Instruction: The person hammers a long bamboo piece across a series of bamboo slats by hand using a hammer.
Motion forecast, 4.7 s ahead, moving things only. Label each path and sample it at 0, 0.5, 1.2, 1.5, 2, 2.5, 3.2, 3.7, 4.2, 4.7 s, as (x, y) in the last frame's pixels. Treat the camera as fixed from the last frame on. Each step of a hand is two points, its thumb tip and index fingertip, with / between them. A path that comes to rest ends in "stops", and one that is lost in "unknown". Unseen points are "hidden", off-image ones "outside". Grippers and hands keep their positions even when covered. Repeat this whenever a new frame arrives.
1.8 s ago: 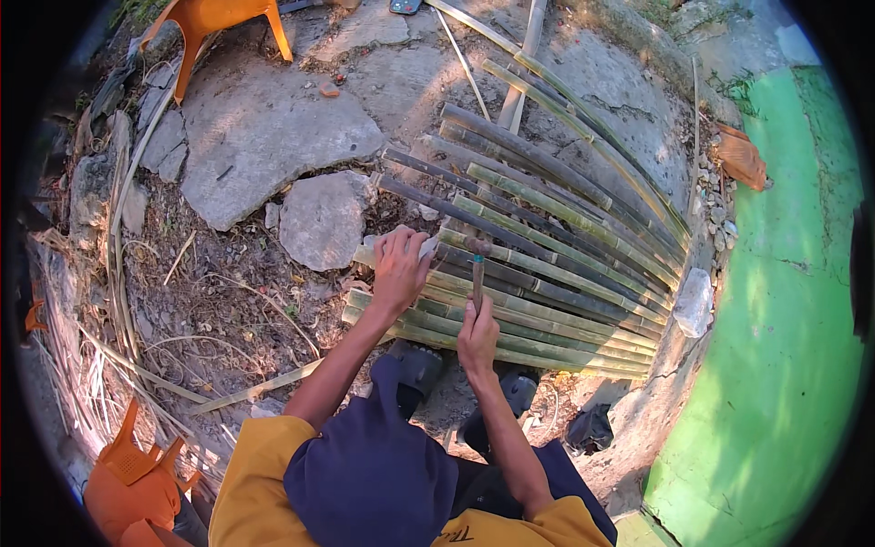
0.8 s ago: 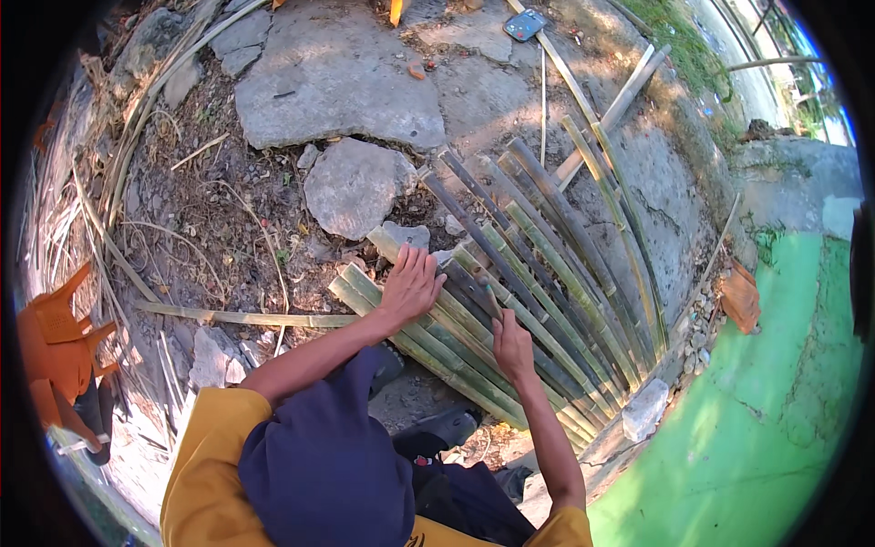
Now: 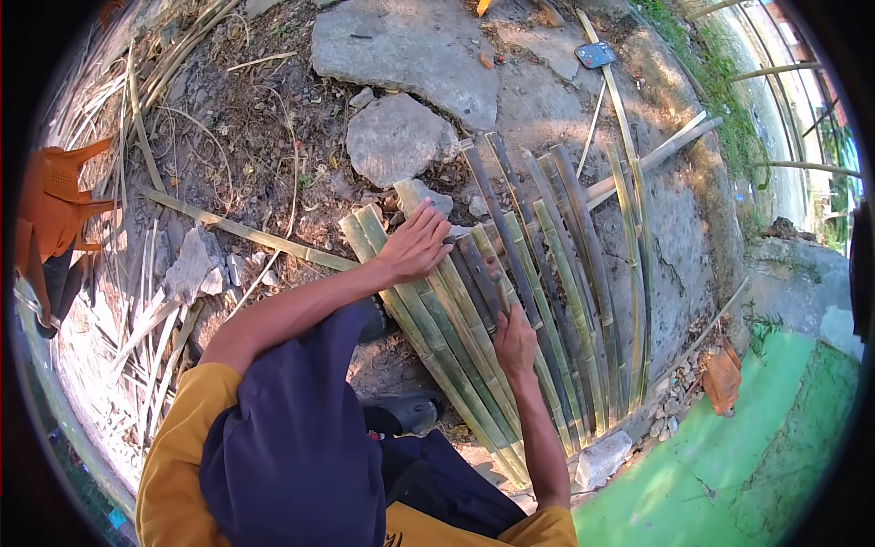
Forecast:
hammer with wooden handle: (502, 289) (500, 277) (584, 289) (523, 267) (498, 287) (502, 281) (539, 295) (541, 427) (520, 399) (511, 396)
left hand: (449, 243)/(442, 223) (451, 244)/(441, 222) (451, 242)/(440, 224) (450, 243)/(440, 224) (450, 245)/(441, 226) (451, 246)/(442, 226) (461, 243)/(462, 215) (475, 248)/(473, 218) stops
right hand: (502, 307)/(509, 303) (505, 302)/(511, 299) (547, 300)/(536, 300) (513, 290)/(511, 298) (499, 305)/(504, 309) (499, 301)/(503, 306) (535, 316)/(537, 325) (527, 438)/(519, 446) (506, 414)/(495, 423) (496, 415)/(488, 421)

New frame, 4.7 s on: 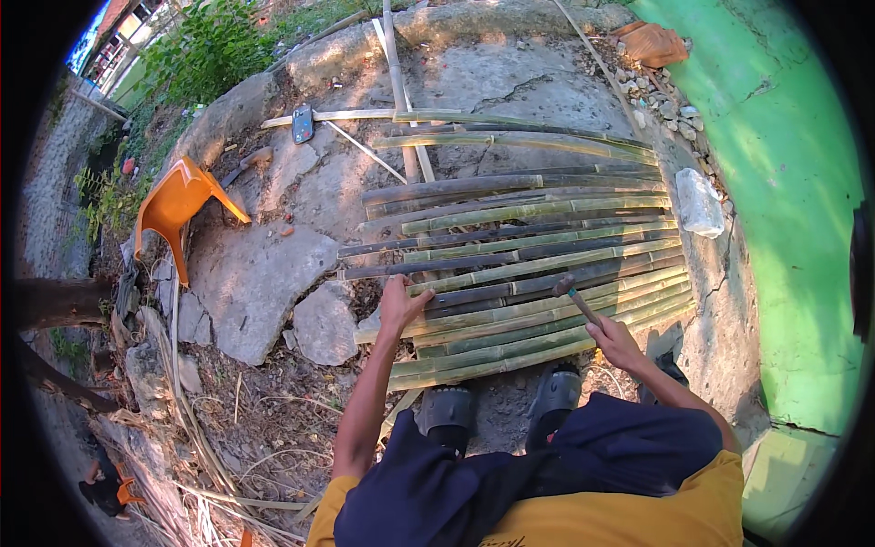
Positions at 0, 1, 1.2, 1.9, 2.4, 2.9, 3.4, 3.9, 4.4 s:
hammer with wooden handle: (578, 301) (580, 303) (582, 302) (580, 301) (578, 297) (575, 298) (580, 303) (578, 296) (449, 277)
left hand: (432, 290)/(409, 285) (431, 291)/(409, 285) (432, 289)/(410, 284) (396, 281)/(375, 270) (404, 283)/(397, 275) (404, 277)/(398, 273) (403, 283)/(395, 276) (409, 290)/(389, 274) (429, 306)/(372, 286)
right hand: (588, 322)/(595, 329) (590, 324)/(600, 332) (592, 324)/(601, 332) (591, 323)/(600, 331) (589, 320)/(598, 329) (587, 320)/(597, 329) (591, 325)/(601, 334) (589, 318)/(600, 326) (469, 292)/(467, 285)

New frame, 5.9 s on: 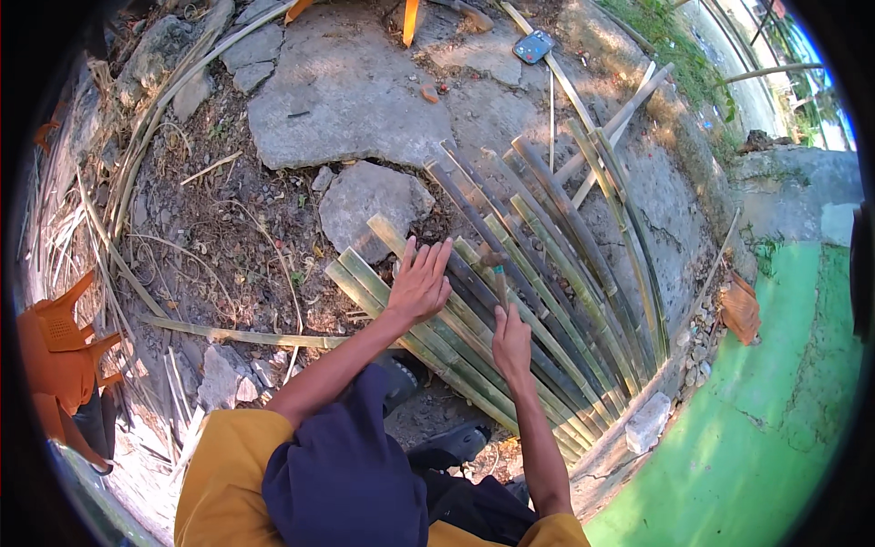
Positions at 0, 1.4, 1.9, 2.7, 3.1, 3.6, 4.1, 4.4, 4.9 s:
hammer with wooden handle: (500, 283) (512, 306) (542, 320) (463, 315) (457, 320) (465, 315) (497, 286) (523, 300) (489, 299)
left hand: (445, 274)/(446, 232) (425, 246)/(424, 233) (409, 234)/(404, 221) (408, 241)/(401, 229) (410, 233)/(403, 222) stops
right hand: (502, 301)/(505, 305) (501, 328)/(503, 329) (510, 326)/(505, 321) (466, 341)/(473, 343) (460, 344)/(468, 348) (466, 340)/(471, 344) (493, 311)/(495, 319) (497, 313)/(497, 319) (483, 319)/(486, 322)

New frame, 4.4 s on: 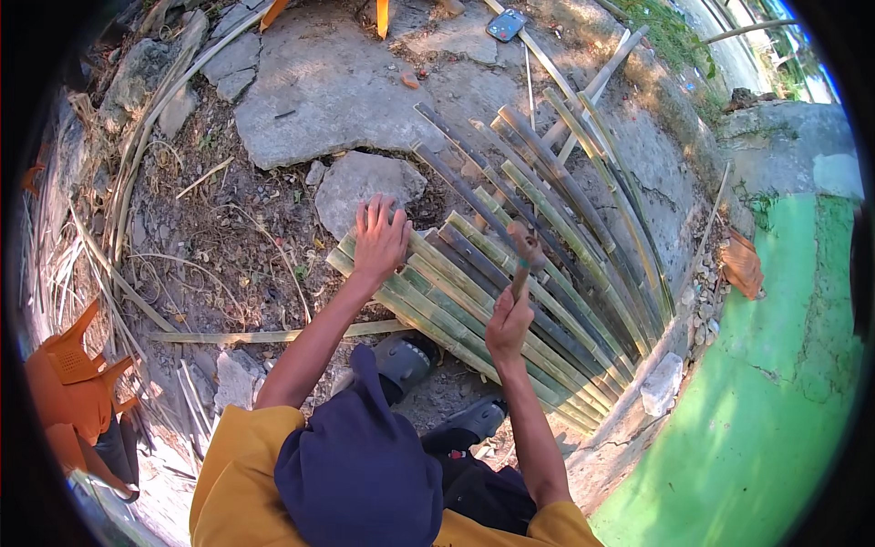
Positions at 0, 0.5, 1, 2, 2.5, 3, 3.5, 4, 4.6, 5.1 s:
hammer with wooden handle: (522, 269) (490, 273) (481, 277) (564, 273) (601, 321) (537, 277) (519, 272) (539, 283) (504, 279) (510, 281)
left hand: (410, 219)/(401, 212) (411, 219)/(401, 210) (413, 219)/(403, 209) (459, 227)/(440, 207) (474, 241)/(460, 221) (469, 237)/(460, 222) (454, 233)/(445, 228) (459, 235)/(451, 226) (457, 236)/(451, 225) (455, 239)/(447, 231)
right hand: (498, 285)/(499, 291) (486, 292)/(488, 296) (482, 289)/(485, 295) (569, 297)/(566, 310) (595, 341)/(589, 351) (537, 305)/(536, 301) (508, 294)/(511, 292) (511, 297)/(513, 302) (501, 298)/(504, 302) (503, 309)/(505, 316)

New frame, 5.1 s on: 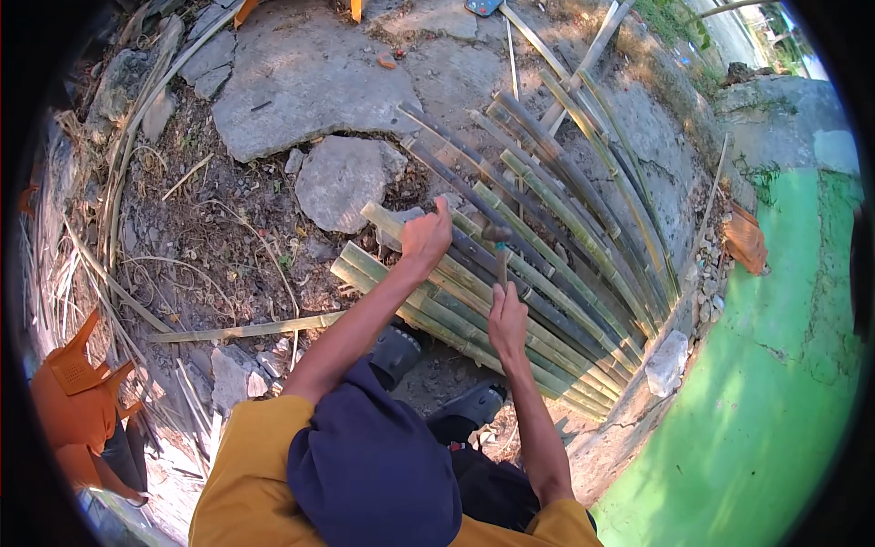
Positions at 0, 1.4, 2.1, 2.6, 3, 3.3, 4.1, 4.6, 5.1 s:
hammer with wooden handle: (500, 257) (536, 290) (576, 348) (540, 378) (533, 357) (543, 343) (534, 340) stops
left hand: (441, 216)/(433, 208) (444, 206)/(435, 199) (480, 273)/(486, 226) (460, 267)/(471, 228) unknown
right hand: (495, 287)/(498, 295) (503, 292)/(505, 293) (578, 370)/(581, 377) (534, 396)/(530, 401) (524, 374)/(521, 377) (532, 363)/(533, 364) stops

